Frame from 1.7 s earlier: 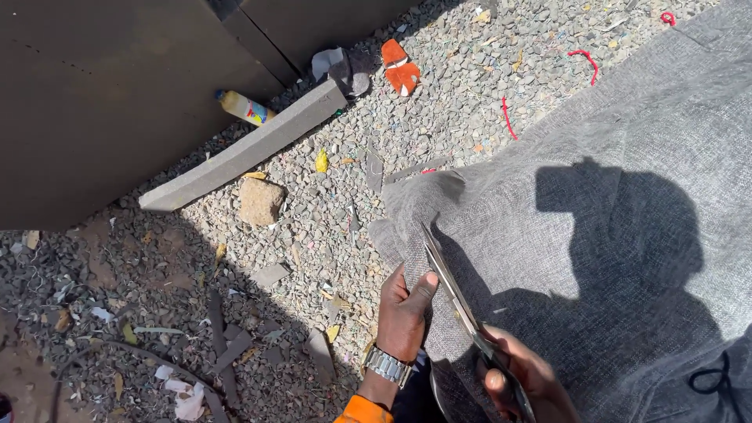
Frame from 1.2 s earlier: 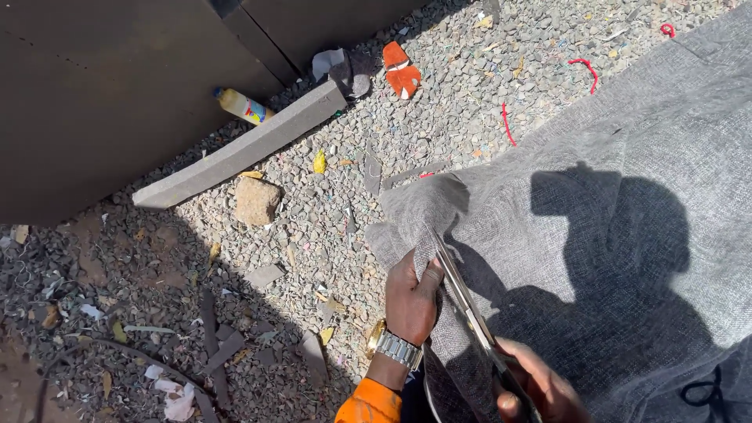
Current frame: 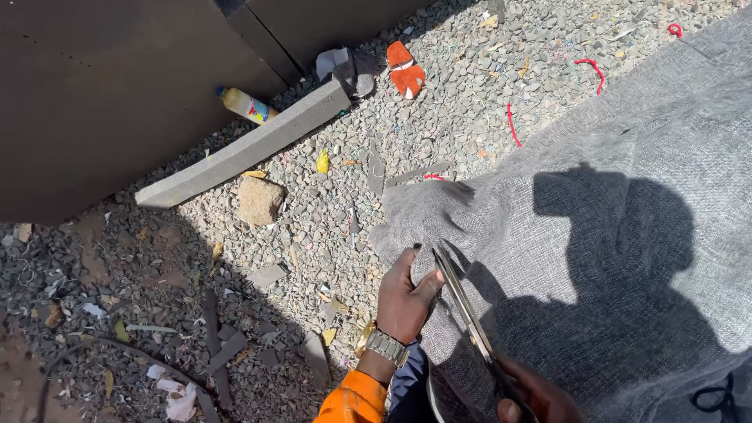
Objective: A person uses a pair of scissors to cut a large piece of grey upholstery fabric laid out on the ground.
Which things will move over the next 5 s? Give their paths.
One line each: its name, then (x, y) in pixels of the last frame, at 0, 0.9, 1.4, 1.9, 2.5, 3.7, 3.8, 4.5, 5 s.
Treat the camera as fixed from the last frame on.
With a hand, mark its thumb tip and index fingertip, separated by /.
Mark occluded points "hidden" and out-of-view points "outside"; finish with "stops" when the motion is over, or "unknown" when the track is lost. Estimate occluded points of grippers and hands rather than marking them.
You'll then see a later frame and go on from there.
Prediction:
large metal scissors: (483, 345) (471, 326) (460, 327) (531, 283) (425, 200) (408, 306) (404, 307) (430, 318) (487, 271)
large grey upholstery fabric: (599, 247) (572, 249) (574, 248) (590, 247) (582, 235) (533, 244) (532, 245) (547, 244) (560, 237)
left hand: (444, 270)/(428, 250) (412, 253)/(410, 274) (416, 288)/(404, 284) (411, 273)/(398, 269) (401, 237)/(397, 242) (344, 238)/(346, 255) (344, 239)/(345, 257) (390, 276)/(373, 245) (403, 284)/(394, 285)
right hand: (496, 388)/(493, 357) (486, 357)/(454, 324) (462, 372)/(450, 320) (547, 361)/(507, 263) (403, 226)/(435, 202) (412, 331)/(405, 327) (404, 329)/(396, 323) (434, 339)/(426, 318) (501, 309)/(475, 291)

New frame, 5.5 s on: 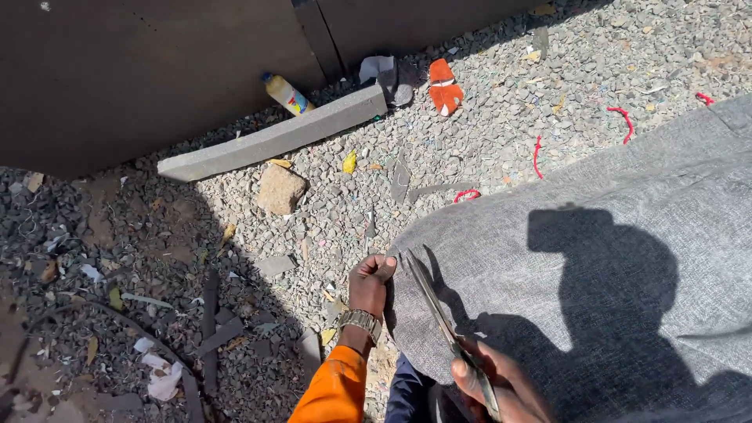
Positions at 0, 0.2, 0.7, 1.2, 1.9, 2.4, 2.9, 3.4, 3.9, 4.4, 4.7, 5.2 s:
large metal scissors: (454, 343) (444, 333) (439, 332) (439, 334) (435, 332) (430, 314) (434, 310) (452, 337) (494, 298) (637, 311) (559, 337) (526, 231)
large grey upholstery fabric: (593, 282) (593, 284) (584, 282) (581, 283) (579, 285) (575, 282) (572, 279) (571, 275) (570, 273) (615, 262) (639, 267) (655, 264)
left hand: (397, 264)/(396, 269) (389, 260)/(387, 262) (390, 261)/(386, 264) (388, 260)/(383, 266) (387, 258)/(384, 262) (406, 279)/(395, 267) (407, 281)/(407, 294) (415, 287)/(405, 302) (430, 290)/(398, 278) (590, 388)/(562, 381) (536, 323)/(490, 316) (485, 242)/(438, 245)
right hand: (456, 359)/(447, 361) (444, 343)/(459, 364) (441, 341)/(455, 373) (448, 340)/(431, 353) (440, 332)/(450, 362) (429, 324)/(436, 344) (432, 324)/(439, 341) (454, 364)/(450, 342) (471, 342)/(491, 299) (620, 380)/(630, 315) (547, 378)/(559, 329) (497, 274)/(514, 231)

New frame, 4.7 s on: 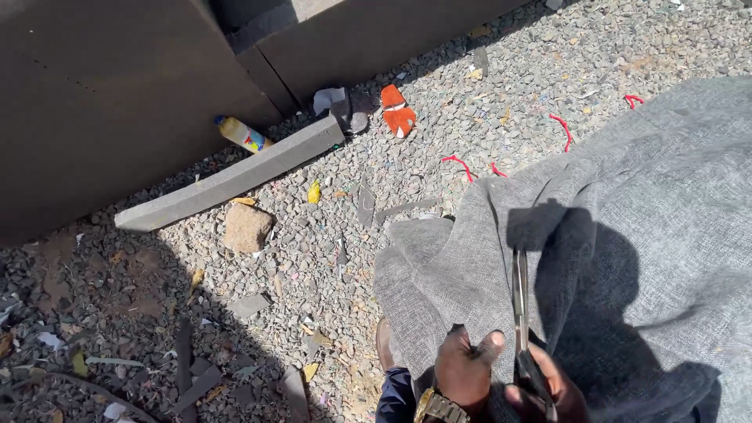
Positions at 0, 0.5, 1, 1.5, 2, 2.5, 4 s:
large metal scissors: (523, 347) (467, 254) (471, 353) (467, 392) (457, 380) (442, 381) (426, 377)
large grey upholstery fabric: (582, 270) (588, 270) (557, 284) (555, 284) (552, 284) (552, 285) (544, 280)
left hand: (498, 337)/(457, 334) (433, 269)/(395, 273) (392, 312)/(379, 278) (370, 308)/(358, 281) (371, 305)/(356, 275) (369, 312)/(349, 275) (386, 321)/(370, 329)
right hand: (516, 390)/(523, 339) (443, 301)/(459, 254) (483, 418)/(479, 357) (509, 410)/(484, 400) outside/(459, 379) (467, 412)/(429, 377) (450, 416)/(435, 379)

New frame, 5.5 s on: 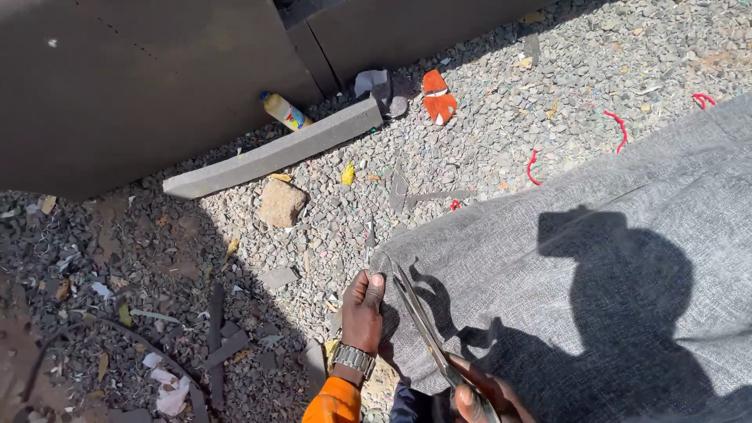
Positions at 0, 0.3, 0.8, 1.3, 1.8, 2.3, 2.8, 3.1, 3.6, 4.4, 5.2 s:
large metal scissors: (444, 362) (436, 346) (438, 344) (449, 351) (441, 340) (438, 343) (435, 333) (441, 328) (491, 191) (472, 284) (428, 239)
large grey upholstery fabric: (593, 280) (586, 281) (584, 286) (584, 280) (574, 283) (568, 284) (565, 287) (569, 283) (606, 232) (578, 276) (576, 275)
left hand: (381, 277)/(382, 294) (393, 278)/(392, 293) (405, 314)/(386, 274) (404, 295)/(385, 307) (392, 271)/(384, 276) (386, 278)/(384, 283) (404, 286)/(397, 287) (407, 282)/(401, 298) (411, 305)/(402, 312) (427, 285)/(412, 289) (413, 273)/(399, 269)
right hand: (463, 393)/(450, 356) (450, 369)/(431, 345) (442, 365)/(439, 336) (447, 388)/(442, 350) (446, 367)/(444, 335) (451, 370)/(435, 336) (438, 361)/(431, 321) (442, 355)/(438, 317) (512, 246)/(492, 183) (452, 315)/(474, 274) (410, 281)/(436, 240)

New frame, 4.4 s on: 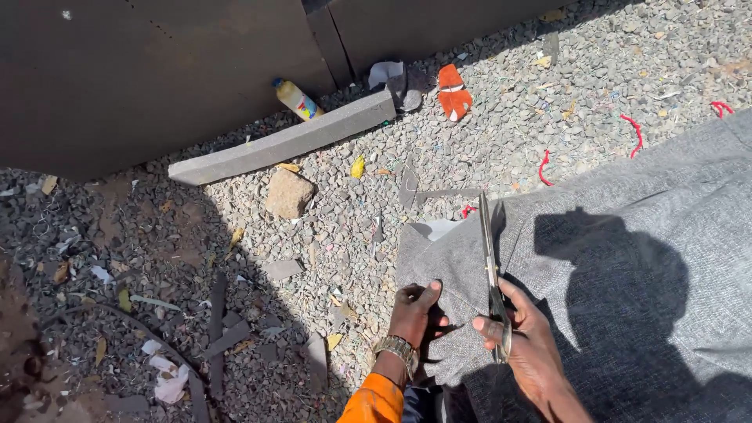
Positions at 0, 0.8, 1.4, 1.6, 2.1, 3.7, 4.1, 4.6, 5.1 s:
large metal scissors: (493, 288) (451, 240) (473, 364) (471, 356) (469, 351) (458, 361) (450, 344) (460, 346) (460, 344)
large grey upholstery fabric: (599, 284) (602, 284) (582, 285) (584, 283) (586, 285) (587, 278) (584, 283) (581, 275) (581, 276)
left hand: (441, 287)/(424, 289) (428, 274)/(413, 269) (409, 262)/(397, 240) (409, 267)/(398, 246) (408, 267)/(395, 255) (399, 273)/(395, 274) (408, 280)/(404, 283) (394, 293)/(384, 271) (383, 265)/(377, 263)
right hand: (473, 320)/(494, 278) (433, 283)/(457, 241) (502, 402)/(481, 365) (494, 395)/(471, 357) (493, 387)/(454, 345) (485, 390)/(459, 356) (475, 367)/(441, 341) (480, 391)/(472, 335) (480, 365)/(451, 332)

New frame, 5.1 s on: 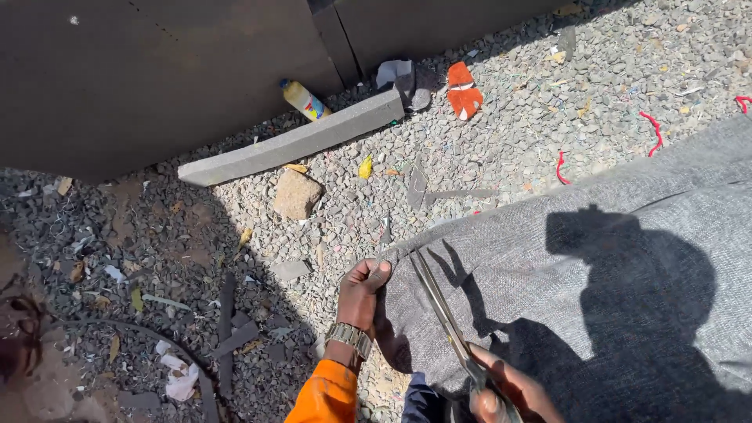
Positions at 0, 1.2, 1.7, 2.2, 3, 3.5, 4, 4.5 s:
large metal scissors: (465, 355) (448, 337) (481, 309) (466, 248) (495, 244) (484, 277) (477, 348) (478, 337)
left hand: (388, 271)/(382, 269) (401, 263)/(391, 260) (385, 282)/(376, 272) (425, 279)/(435, 273) (436, 251)/(424, 229) (418, 255)/(404, 237) (405, 244)/(388, 231) (430, 273)/(394, 255)
right hand: (486, 378)/(457, 341) (460, 358)/(438, 326) (516, 362)/(490, 295) (447, 297)/(482, 249) (465, 301)/(504, 248) (478, 325)/(492, 275) (519, 391)/(476, 348) (504, 387)/(474, 332)

